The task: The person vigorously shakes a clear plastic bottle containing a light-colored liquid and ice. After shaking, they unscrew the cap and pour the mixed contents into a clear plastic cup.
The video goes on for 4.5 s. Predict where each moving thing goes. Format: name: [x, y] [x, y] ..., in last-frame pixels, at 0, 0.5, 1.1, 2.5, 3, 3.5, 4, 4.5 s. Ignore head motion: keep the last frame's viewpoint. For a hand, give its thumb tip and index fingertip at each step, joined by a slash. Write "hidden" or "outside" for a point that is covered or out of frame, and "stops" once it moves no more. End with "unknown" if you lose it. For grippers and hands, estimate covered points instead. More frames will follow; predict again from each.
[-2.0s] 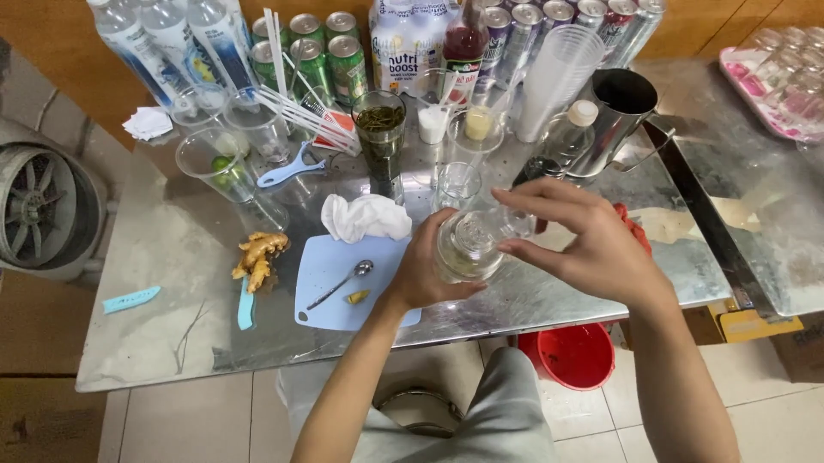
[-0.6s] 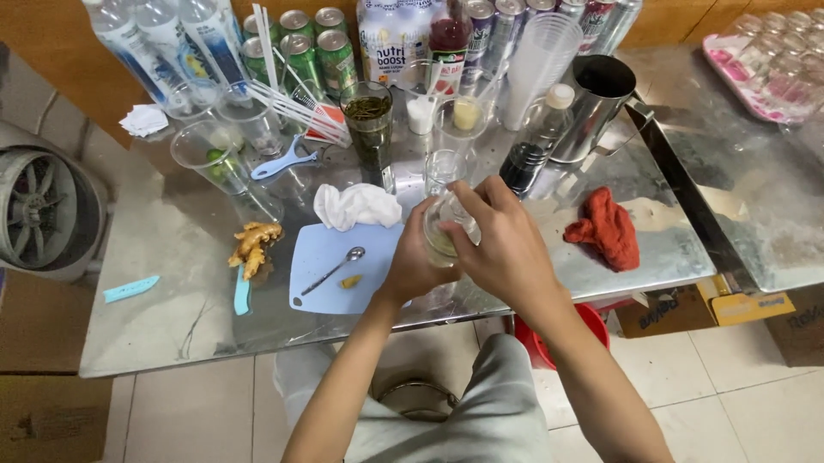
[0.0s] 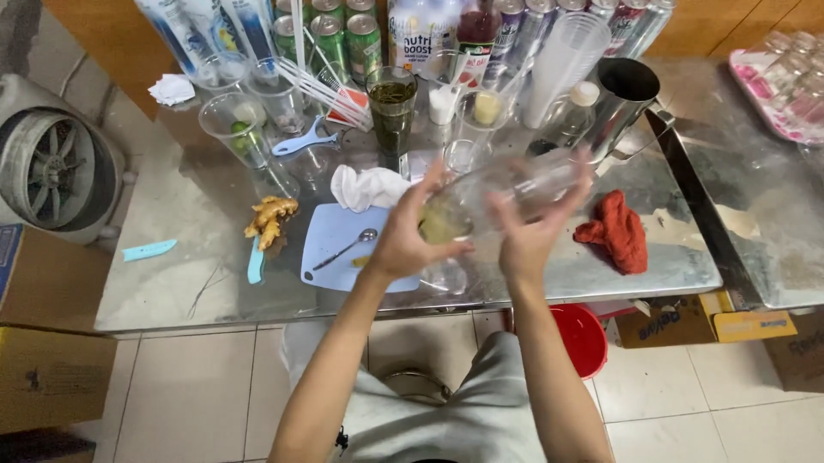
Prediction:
clear plastic shaker bottle: [496, 195] [484, 188] [502, 176] [517, 161] [501, 177] [501, 192] [484, 195] [502, 187]
small clear shaker cap: [564, 170] [555, 180] [574, 151] [593, 136] [573, 155] [572, 175] [555, 166] [570, 149]
left hand: [474, 253]/[443, 162] [400, 178]/[406, 147] [365, 182]/[385, 152] [377, 202]/[367, 182] [382, 222]/[378, 194] [399, 237]/[380, 187] stops
right hand: [492, 193]/[587, 154] [519, 167]/[567, 193] [538, 155]/[579, 165] [555, 140]/[582, 128] [529, 147]/[554, 139] [536, 170]/[535, 169] [504, 170]/[527, 163] [519, 142]/[569, 134]

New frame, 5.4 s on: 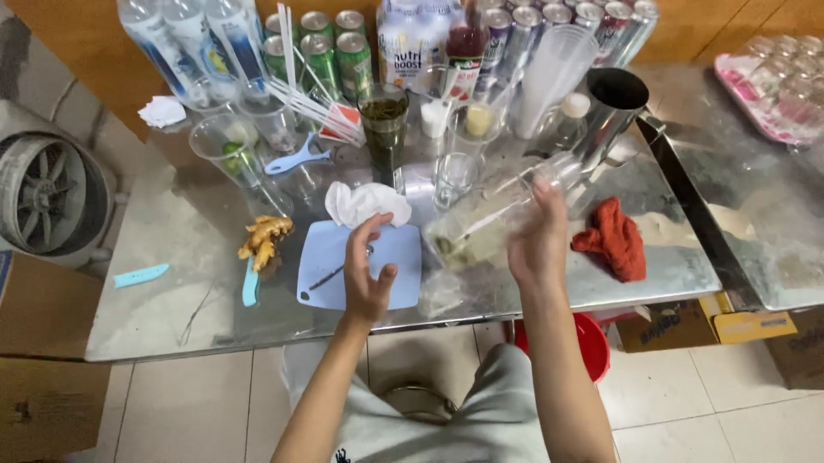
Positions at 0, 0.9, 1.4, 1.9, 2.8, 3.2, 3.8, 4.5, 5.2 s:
clear plastic shaker bottle: [500, 213] [487, 210] [472, 225] [468, 233] [486, 252] [471, 269] [407, 246] [294, 226] [339, 219]
small clear shaker cap: [561, 171] [561, 196] [542, 204] [536, 205] hidden hidden [349, 222] [196, 245] [262, 212]
left hand: [394, 269]/[380, 216] [379, 274]/[359, 216] [383, 275]/[364, 218] [420, 291]/[369, 219] [582, 187]/[575, 69] [559, 232]/[547, 172] [440, 273]/[332, 213] [319, 226]/[180, 248] [365, 208]/[244, 211]
right hand: [543, 179]/[537, 170] [526, 191]/[526, 181] [498, 209]/[528, 197] [494, 214]/[518, 205] [452, 264]/[507, 209] [436, 284]/[461, 236] [434, 336]/[454, 209] [544, 231]/[472, 201] [531, 214]/[463, 193]

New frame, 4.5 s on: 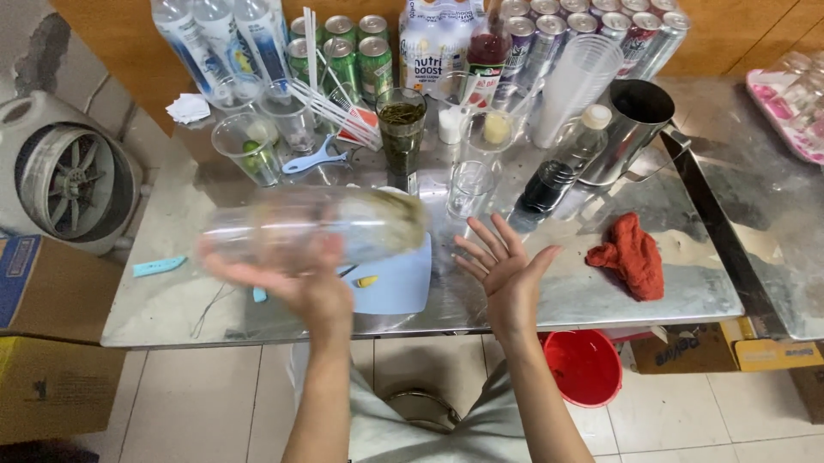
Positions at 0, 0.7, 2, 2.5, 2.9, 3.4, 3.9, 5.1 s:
clear plastic shaker bottle: [315, 231] [359, 226] [342, 206] [339, 205] [376, 216] [335, 224] [320, 223] [467, 336]
small clear shaker cap: [221, 246] [285, 216] [264, 206] [253, 201] [294, 197] [251, 230] [229, 245] [429, 438]
left hand: [340, 233]/[206, 248] [386, 217]/[268, 214] [361, 189]/[240, 197] [341, 193]/[234, 204] [390, 211]/[271, 191] [345, 214]/[237, 235] [313, 222]/[206, 263] [426, 361]/[433, 352]
right hand: [565, 249]/[491, 214] [552, 231]/[483, 205] [534, 223]/[480, 211] [523, 223]/[475, 212] [519, 228]/[475, 220] [528, 230]/[478, 218] [537, 232]/[487, 219] [548, 283]/[507, 218]

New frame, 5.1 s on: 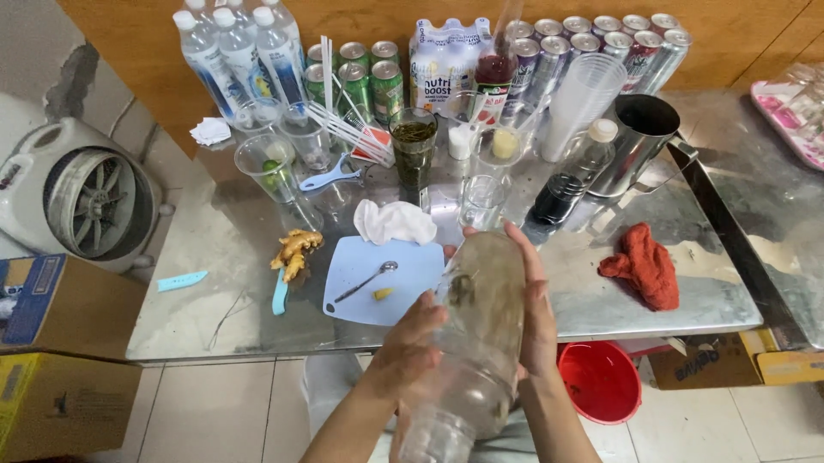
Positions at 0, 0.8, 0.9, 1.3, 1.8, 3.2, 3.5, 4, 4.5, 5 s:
clear plastic shaker bottle: [470, 341] [472, 259] [430, 256] [461, 264] [446, 248] [522, 222] [501, 216] [457, 239] [509, 264] [515, 272]
small clear shaker cap: [435, 440] [397, 250] [345, 252] [384, 254] [402, 199] [555, 139] [520, 147] [483, 182] [586, 244] [596, 256]
left hand: [432, 368]/[438, 357] [506, 274]/[401, 234] [453, 263]/[340, 254] [481, 270]/[356, 257] [477, 263]/[392, 184] [339, 247]/[377, 208] [367, 247]/[393, 208] [453, 283]/[423, 200] [385, 271]/[391, 217] [389, 274]/[391, 233]
right hand: [544, 286]/[505, 226] [543, 274]/[562, 238] [487, 271]/[528, 231] [531, 276]/[557, 246] [457, 315]/[490, 254] [485, 287]/[512, 231] [459, 278]/[492, 229] [436, 311]/[461, 251] [483, 264]/[498, 233] [490, 282]/[498, 271]

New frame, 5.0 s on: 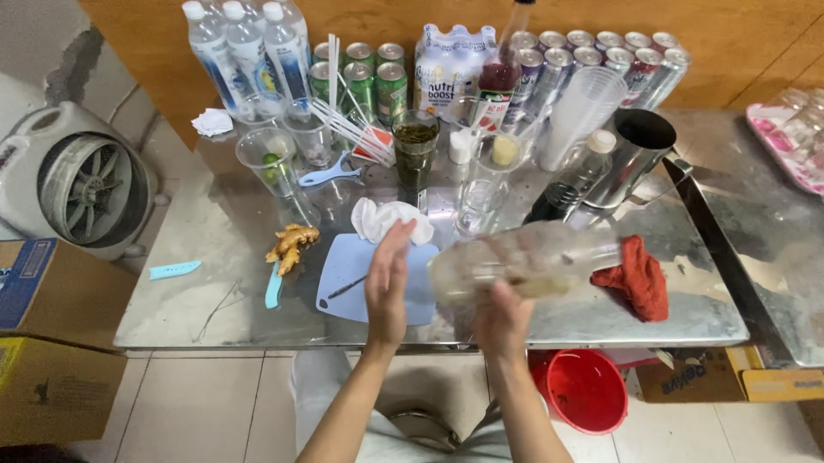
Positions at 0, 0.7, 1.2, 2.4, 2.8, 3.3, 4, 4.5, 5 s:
clear plastic shaker bottle: [521, 264] [512, 268] [488, 265] [515, 280] [512, 327] [603, 291] [558, 260] [567, 270] [561, 253]
small clear shaker cap: [601, 250] [584, 258] [551, 242] [610, 306] [578, 406] [714, 304] [646, 260] [652, 269] [642, 254]
left hand: [401, 257]/[402, 220] [450, 318]/[402, 232] [453, 313]/[424, 256] [442, 285]/[422, 211] [435, 278]/[454, 234] [484, 343]/[493, 241] [413, 279]/[429, 227] [402, 269]/[417, 230] [397, 291]/[416, 241]
right hand: [497, 272]/[505, 262] [487, 267]/[482, 273] [558, 247]/[518, 225] [513, 314]/[626, 283] [474, 363]/[628, 376] [688, 321]/[648, 246] [636, 254]/[617, 241] [636, 261]/[614, 251] [633, 238]/[610, 238]

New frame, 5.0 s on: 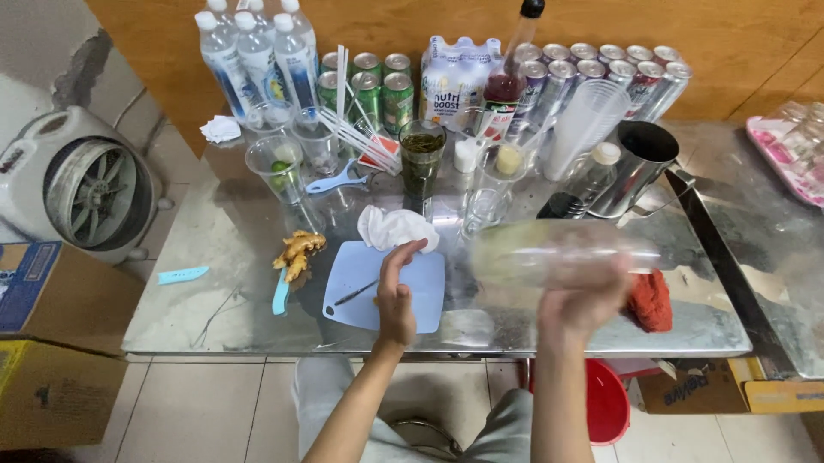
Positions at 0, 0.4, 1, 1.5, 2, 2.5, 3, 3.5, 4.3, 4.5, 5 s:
clear plastic shaker bottle: [560, 255] [551, 259] [521, 265] [554, 260] [544, 257] [503, 269] [494, 264] [511, 265] [473, 218] [465, 213] [535, 212]
small clear shaker cap: [640, 256] [630, 249] [593, 239] [626, 263] [620, 259] [573, 254] [564, 250] [578, 251] [512, 163] [482, 156] [580, 156]
left hand: [399, 291]/[417, 243] [407, 288]/[422, 244] [409, 287]/[428, 244] [409, 300]/[418, 245] [409, 304]/[415, 243] [427, 317]/[406, 239] [424, 318]/[409, 241] [423, 316]/[409, 241] [445, 288]/[439, 258] [456, 286]/[445, 256] [458, 302]/[444, 249]
right hand: [631, 241]/[608, 241] [611, 237]/[596, 243] [571, 237]/[562, 233] [621, 247]/[600, 240] [607, 255]/[591, 254] [548, 239]/[542, 235] [541, 239]/[539, 234] [558, 241]/[550, 244] [487, 268]/[506, 208] [435, 278]/[479, 212] [476, 249]/[533, 215]

